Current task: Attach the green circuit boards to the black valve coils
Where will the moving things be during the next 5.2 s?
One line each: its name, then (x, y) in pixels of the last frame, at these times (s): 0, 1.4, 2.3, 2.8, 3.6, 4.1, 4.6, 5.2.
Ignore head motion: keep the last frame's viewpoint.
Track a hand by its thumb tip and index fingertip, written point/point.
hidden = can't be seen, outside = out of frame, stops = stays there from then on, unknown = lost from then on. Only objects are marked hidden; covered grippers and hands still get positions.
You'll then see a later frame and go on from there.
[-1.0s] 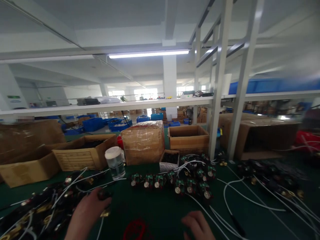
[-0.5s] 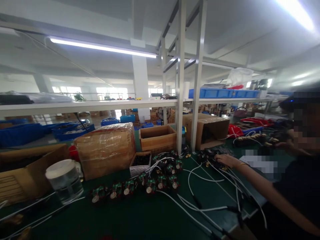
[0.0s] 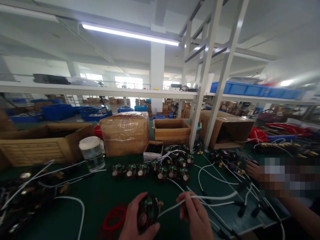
black valve assembly with green circuit board and white cable: (149, 212) (163, 211) (160, 212) stops
thin red rubber ring: hidden hidden hidden (121, 197) (139, 191) (120, 184) (134, 188) (162, 191)
left hand: (151, 222)/(146, 196) (167, 227)/(159, 197) (129, 208)/(131, 209) (121, 187)/(122, 195) (142, 185)/(140, 189) (135, 199)/(133, 192) (122, 196)/(128, 183) (141, 187)/(161, 190)
right hand: (185, 195)/(179, 200) (167, 202)/(160, 199) (170, 196)/(165, 194) (173, 194)/(167, 191) (141, 191)/(141, 191) (122, 178)/(122, 179) (137, 185)/(137, 187) (165, 186)/(164, 193)

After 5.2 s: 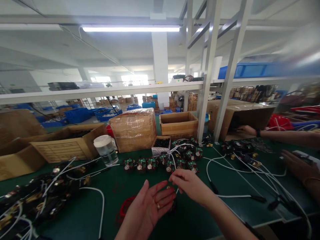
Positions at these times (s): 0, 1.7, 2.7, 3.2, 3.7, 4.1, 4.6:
thin red rubber ring: (169, 183) (174, 225) (166, 200) (169, 193) (168, 193) (168, 192) (170, 191)
left hand: (149, 179)/(168, 183) (169, 228)/(170, 232) (158, 198)/(161, 206) (162, 193)/(164, 198) (160, 197)/(163, 198) (162, 194)/(164, 192) (163, 192)/(165, 192)
right hand: (172, 178)/(171, 185) (180, 224)/(177, 224) (174, 200)/(171, 201) (176, 194)/(173, 192) (174, 192)/(172, 194) (174, 191)/(172, 191) (176, 190)/(175, 191)

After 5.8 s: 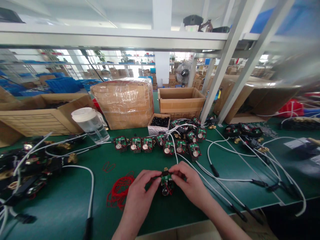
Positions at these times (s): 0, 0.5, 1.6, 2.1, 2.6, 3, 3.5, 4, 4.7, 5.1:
small black plastic part: hidden hidden hidden hidden hidden (176, 160) (175, 178) (170, 185) stops
left hand: (158, 178)/(162, 175) (157, 187)/(161, 174) (163, 196)/(160, 175) unknown
right hand: (173, 176)/(170, 174) (178, 187)/(169, 174) (176, 196)/(169, 170) (157, 123)/(158, 121) (156, 119)/(158, 118) (177, 163)/(177, 156) (176, 183)/(177, 180) (171, 189)/(171, 189) (174, 189)/(173, 189) (175, 186)/(173, 188)

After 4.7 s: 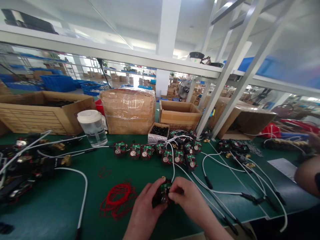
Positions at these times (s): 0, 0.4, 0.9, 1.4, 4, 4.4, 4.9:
black valve assembly with green circuit board and white cable: (164, 193) (162, 194) (163, 192) (185, 165) hidden (208, 161) (208, 161)
black valve assembly with green circuit board and white cable: (30, 180) (30, 180) hidden hidden outside (133, 185) (164, 188)
right hand: (172, 198)/(172, 198) (173, 194)/(172, 196) (181, 194)/(172, 182) (222, 171)/(212, 166) unknown

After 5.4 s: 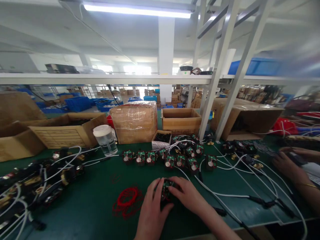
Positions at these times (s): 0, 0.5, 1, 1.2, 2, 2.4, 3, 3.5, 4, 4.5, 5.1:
bundle of red rubber rings: (127, 199) (127, 199) (127, 199) (127, 199) (130, 193) (128, 200) (126, 198) (120, 193) (103, 176) (120, 193) (119, 191)
left hand: (163, 203)/(163, 181) (173, 197)/(166, 181) (172, 201)/(167, 180) (172, 199)/(167, 180) (135, 196)/(139, 200) (131, 192)/(131, 197) (114, 177)/(113, 180) (104, 169)/(103, 171) (101, 166)/(102, 170) (119, 179)/(118, 184) (145, 183)/(146, 187)
right hand: (171, 188)/(167, 181) (172, 186)/(168, 180) (172, 187)/(170, 180) (172, 187)/(170, 180) (180, 189)/(182, 178) (131, 223)/(126, 211) (127, 232)/(127, 213) (126, 233)/(126, 214) (128, 233)/(126, 214) (130, 203)/(126, 186) (154, 188)/(153, 191)

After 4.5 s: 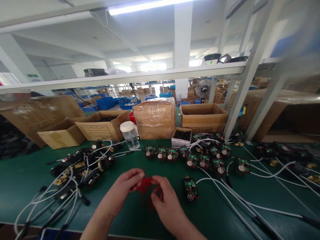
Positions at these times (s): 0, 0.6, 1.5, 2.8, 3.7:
thin red rubber ring: hidden (174, 185) (196, 210) (188, 181) (189, 181)
left hand: (145, 173)/(144, 177) (171, 180)/(172, 184) (192, 210)/(193, 211) (185, 183)/(185, 182) (186, 181)/(183, 181)
right hand: (156, 197)/(151, 179) (180, 187)/(178, 189) (208, 218)/(201, 215) (196, 181)/(192, 183) (196, 181)/(193, 181)

